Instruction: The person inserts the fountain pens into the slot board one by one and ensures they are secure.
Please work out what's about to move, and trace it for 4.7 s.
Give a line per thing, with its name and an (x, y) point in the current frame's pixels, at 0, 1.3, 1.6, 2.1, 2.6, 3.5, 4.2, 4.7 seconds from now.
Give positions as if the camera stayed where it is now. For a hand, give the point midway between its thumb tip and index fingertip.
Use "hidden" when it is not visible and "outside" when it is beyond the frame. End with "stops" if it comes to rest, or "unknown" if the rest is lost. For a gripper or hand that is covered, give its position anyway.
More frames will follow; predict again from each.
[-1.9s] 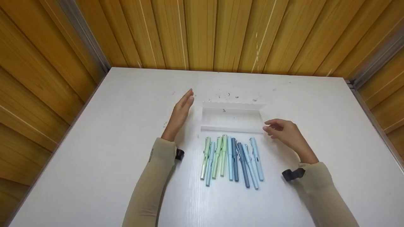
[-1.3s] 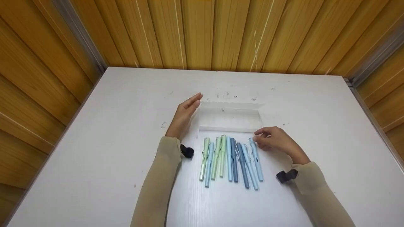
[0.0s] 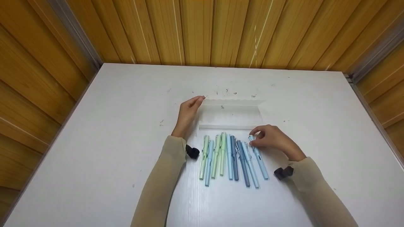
light blue fountain pen: (259, 157) (259, 148) (259, 140) (259, 127) (261, 113) (261, 103) stops
right hand: (254, 142) (255, 131) (257, 124) (261, 110) (267, 97) (269, 89) (267, 92) (266, 93)

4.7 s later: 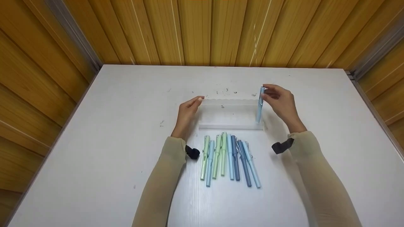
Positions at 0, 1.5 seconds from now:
right hand: (266, 92) (268, 100)

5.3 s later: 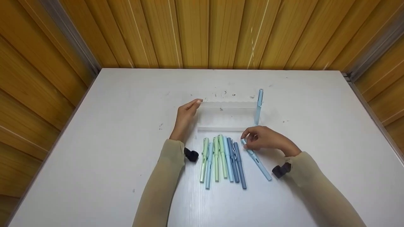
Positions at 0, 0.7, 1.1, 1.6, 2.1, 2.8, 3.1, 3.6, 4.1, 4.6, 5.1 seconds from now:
light blue fountain pen: (256, 160) (256, 148) (255, 135) (255, 118) (256, 108) stops
right hand: (248, 146) (249, 133) (252, 118) (258, 102) (262, 93) (260, 92) (259, 93) (259, 97) stops

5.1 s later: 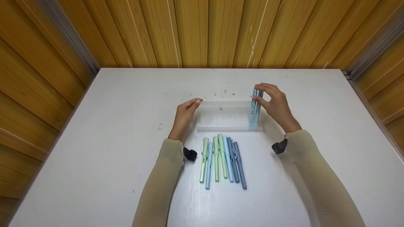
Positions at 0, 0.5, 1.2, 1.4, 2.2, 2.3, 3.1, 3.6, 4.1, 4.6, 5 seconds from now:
light blue fountain pen: (228, 159) (228, 159) (228, 159) (228, 159) (228, 159) (228, 159) (229, 159) (229, 160) (232, 157) (232, 152) (234, 150)
right hand: (257, 95) (256, 95) (260, 93) (259, 96) (237, 126) (235, 130) (227, 146) (226, 148) (227, 146) (229, 140) (231, 137)

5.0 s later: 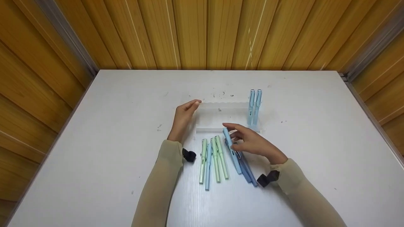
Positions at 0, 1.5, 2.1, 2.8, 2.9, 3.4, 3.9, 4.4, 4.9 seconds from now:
light blue fountain pen: (232, 151) (233, 151) (237, 144) (244, 121) (244, 117) (247, 109) stops
right hand: (230, 138) (232, 137) (237, 129) (248, 106) (249, 104) (252, 95) (252, 96) (249, 99) (248, 99)

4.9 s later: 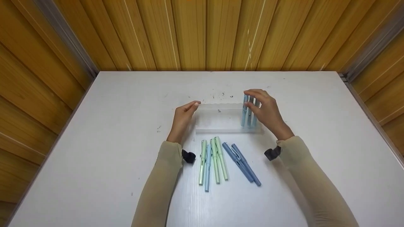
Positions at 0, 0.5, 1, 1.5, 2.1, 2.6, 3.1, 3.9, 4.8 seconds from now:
right hand: (248, 100) (247, 99) (248, 98) (247, 97) (247, 95) (235, 106) (220, 128) (209, 151) (210, 158)

